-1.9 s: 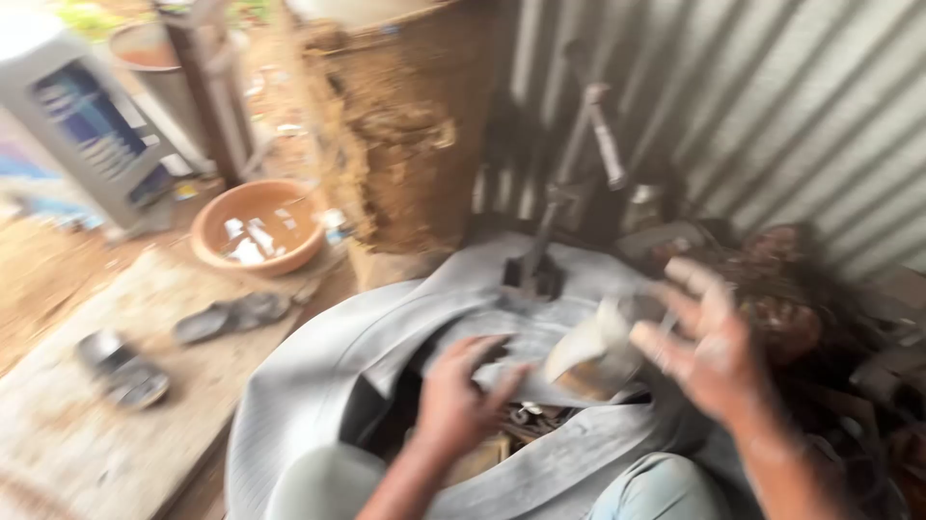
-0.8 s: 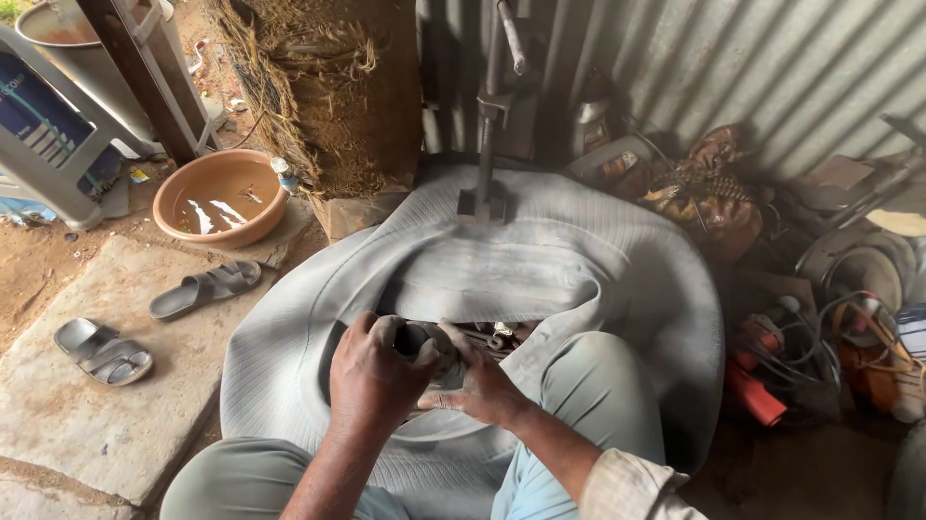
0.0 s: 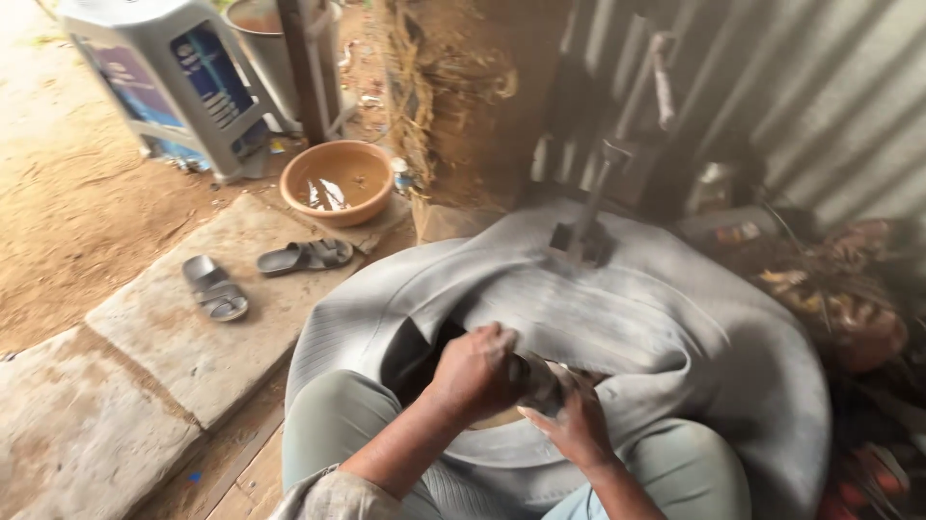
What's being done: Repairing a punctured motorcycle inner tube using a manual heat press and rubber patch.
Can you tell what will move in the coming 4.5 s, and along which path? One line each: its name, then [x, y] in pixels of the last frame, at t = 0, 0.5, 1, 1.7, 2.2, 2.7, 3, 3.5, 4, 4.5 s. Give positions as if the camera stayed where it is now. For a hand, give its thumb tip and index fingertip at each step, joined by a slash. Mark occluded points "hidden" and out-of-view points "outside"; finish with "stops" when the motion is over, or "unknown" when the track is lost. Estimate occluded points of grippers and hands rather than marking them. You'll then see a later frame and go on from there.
grey plastic bottle with orange label: [538, 384] [537, 390] [537, 387] [539, 380] [538, 380] [552, 352] [570, 314] [578, 286] [578, 280] [576, 277]
black bottle cap: [515, 370] [517, 368] [516, 369] [517, 360] [514, 359] [482, 334] [495, 342] [493, 349] stops
left hand: [539, 377]/[494, 363] [529, 396]/[527, 341] [529, 369]/[523, 335] [521, 374]/[511, 351] [531, 362]/[499, 358] [490, 352]/[483, 326] [506, 368]/[493, 334] [500, 374]/[491, 335] [501, 378]/[489, 339] [504, 381]/[491, 342]
right hand: [523, 411]/[550, 366] [521, 415]/[546, 366] [529, 412]/[550, 363] [529, 409]/[553, 363] [530, 406]/[553, 356] [545, 382]/[579, 332] [569, 340]/[588, 288] [576, 318]/[584, 269] [582, 311]/[580, 267] [581, 309]/[575, 268]

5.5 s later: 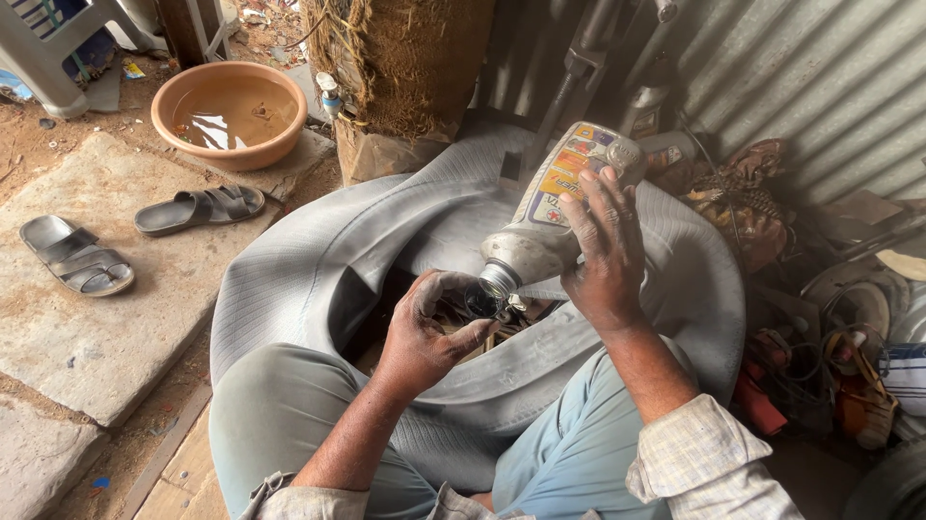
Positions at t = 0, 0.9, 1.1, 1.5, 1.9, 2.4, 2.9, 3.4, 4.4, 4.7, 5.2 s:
grey plastic bottle with orange label: [558, 205] [562, 203] [560, 204] [553, 223] [552, 237] [649, 194] [636, 210] [627, 217] [623, 221] [623, 224] [622, 229]
black bottle cap: [480, 302] [482, 302] [482, 303] [480, 305] [471, 293] [488, 203] [493, 172] [490, 171] [512, 173] stops
left hand: [494, 327]/[474, 289] [494, 328]/[475, 291] [494, 328]/[476, 291] [492, 330]/[475, 292] [485, 316]/[468, 282] [501, 219]/[487, 200] [510, 183]/[493, 165] [505, 181]/[487, 179] [533, 190]/[520, 182] [540, 186]/[519, 186] [544, 178]/[522, 185]
right hand: [567, 239]/[563, 197] [568, 236]/[566, 197] [568, 236]/[566, 197] [554, 255]/[566, 206] [546, 266]/[576, 213] [620, 215]/[661, 192] [612, 229]/[642, 215] [605, 237]/[639, 223] [599, 241]/[641, 231] stops

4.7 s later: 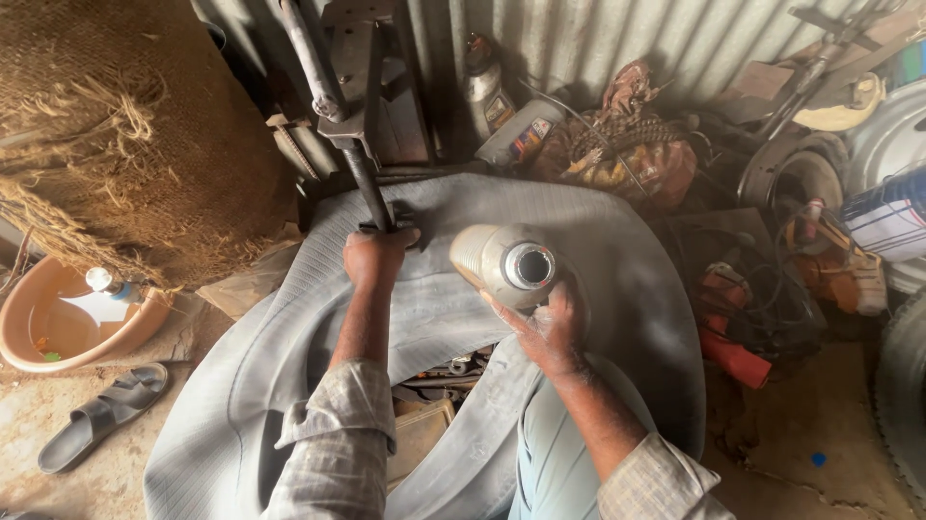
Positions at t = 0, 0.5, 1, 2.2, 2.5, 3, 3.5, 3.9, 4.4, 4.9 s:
grey plastic bottle with orange label: [502, 263] [506, 266] [502, 271] [432, 366] [434, 367] [435, 378] [438, 376] [436, 372] [432, 379] [431, 381]
black bottle cap: [383, 228] [378, 232] [372, 235] [386, 366] [401, 376] [393, 372] [395, 364] [394, 363] [395, 377] [388, 377]
left hand: [414, 233]/[396, 241] [415, 222]/[399, 237] [404, 236]/[391, 234] [376, 367]/[371, 333] [377, 389]/[391, 342] [386, 375]/[391, 364] [405, 363]/[378, 365] [412, 366]/[376, 363] [402, 361]/[366, 372] [397, 383]/[370, 375]
right hand: [486, 298]/[531, 262] [488, 301]/[530, 265] [491, 311]/[532, 274] [432, 406]/[447, 346] [433, 406]/[445, 349] [433, 413]/[446, 354] [435, 412]/[448, 357] [432, 412]/[450, 355] [433, 414]/[446, 360] [434, 418]/[443, 362]

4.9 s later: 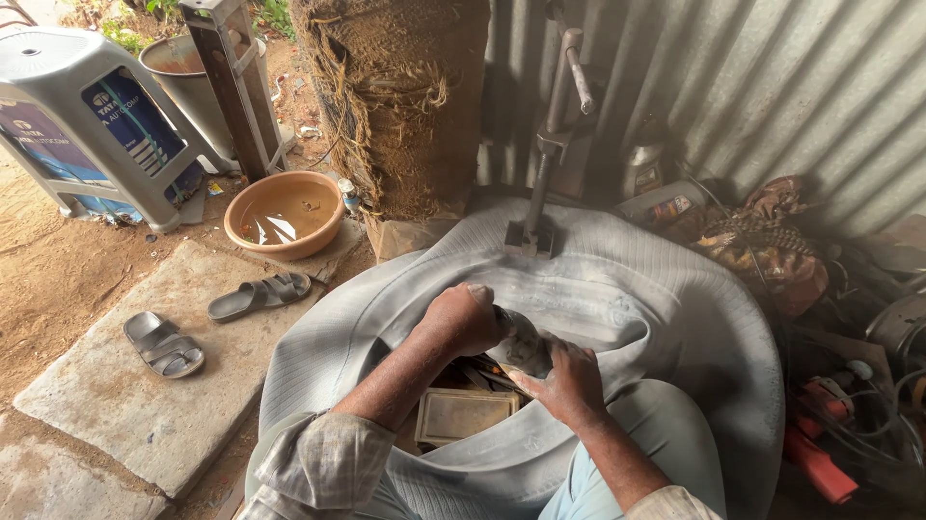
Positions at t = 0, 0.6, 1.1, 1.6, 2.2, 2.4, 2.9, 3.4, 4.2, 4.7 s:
grey plastic bottle with orange label: [521, 347] [530, 357] [522, 352] [518, 358] [518, 357] [519, 370] [509, 393] [631, 211] [603, 208] hidden
black bottle cap: [499, 321] [500, 323] [500, 325] [496, 332] [497, 328] [501, 330] [493, 342] [685, 159] hidden hidden
left hand: [506, 326]/[485, 316] [525, 347]/[529, 338] [520, 339]/[513, 287] [492, 329]/[474, 333] [519, 334]/[476, 336] [506, 343]/[486, 330] [491, 366]/[503, 336] [437, 386]/[432, 341] [413, 427]/[428, 397] [443, 383]/[437, 343]
right hand: [513, 375]/[535, 337] [513, 374]/[536, 335] [511, 378]/[533, 343] [510, 385]/[532, 339] [510, 385]/[531, 341] [510, 388]/[528, 350] [504, 413]/[516, 372] [617, 222]/[648, 211] [601, 177]/[612, 179] [563, 241]/[564, 232]

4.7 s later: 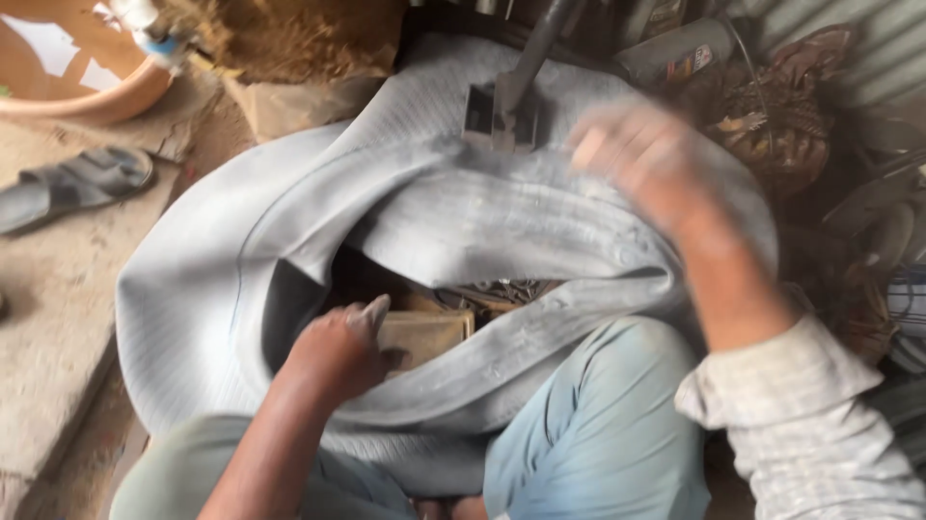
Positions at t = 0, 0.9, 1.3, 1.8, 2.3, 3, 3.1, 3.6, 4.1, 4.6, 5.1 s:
rectangular metal plate: hidden hidden hidden hidden hidden hidden hidden [602, 250] [565, 94] [547, 91] [500, 75]
large grey rubber inner tube: [485, 231] [494, 227] [471, 212] [500, 222] [505, 223] [476, 233] [484, 240] [465, 260] [484, 248] [487, 242] [483, 239]
left hand: [405, 358]/[384, 293] [415, 207]/[426, 222] [394, 241]/[409, 247] [454, 244]/[460, 252] [458, 256]/[463, 268] [428, 261]/[442, 265] [452, 274]/[444, 289] [342, 235]/[344, 245] [380, 227]/[371, 236] [391, 227]/[381, 240] [410, 223]/[394, 232]
right hand: [582, 153]/[582, 133] [438, 350]/[442, 331] [419, 279]/[423, 266] [309, 257]/[313, 245] [358, 311]/[363, 300] [426, 300]/[436, 295] [442, 293]/[451, 290] [647, 211]/[631, 203] [590, 71]/[599, 77] [566, 99]/[589, 96] [550, 91]/[562, 62]

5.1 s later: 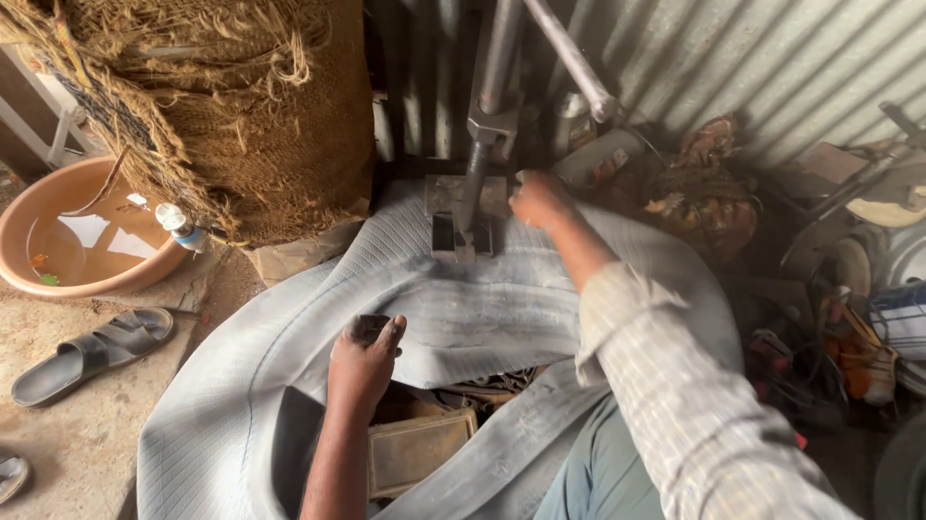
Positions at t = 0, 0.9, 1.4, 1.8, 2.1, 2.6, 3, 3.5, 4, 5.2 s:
rectangular metal plate: [464, 195] [479, 225] stops
tan plastic box with lid: [420, 454] [420, 454] [425, 448] [436, 437] [436, 419] [431, 426] [427, 439] [432, 428] [439, 423] [432, 432]
left hand: [402, 319]/[390, 329] [381, 386]/[358, 384] [381, 410]/[371, 402] [405, 464]/[401, 466] [403, 419]/[375, 420] [402, 444]/[393, 452] [369, 399]/[372, 404] [381, 386]/[371, 380] [384, 385]/[374, 383] [384, 428]/[370, 420]
right hand: [507, 201]/[513, 178] [493, 435]/[487, 431] [480, 457]/[490, 425] [460, 470]/[491, 414] [456, 454]/[499, 402] [462, 437]/[492, 388] [501, 469]/[499, 464] [454, 448]/[436, 438] [403, 448]/[400, 435] [456, 483]/[452, 468]

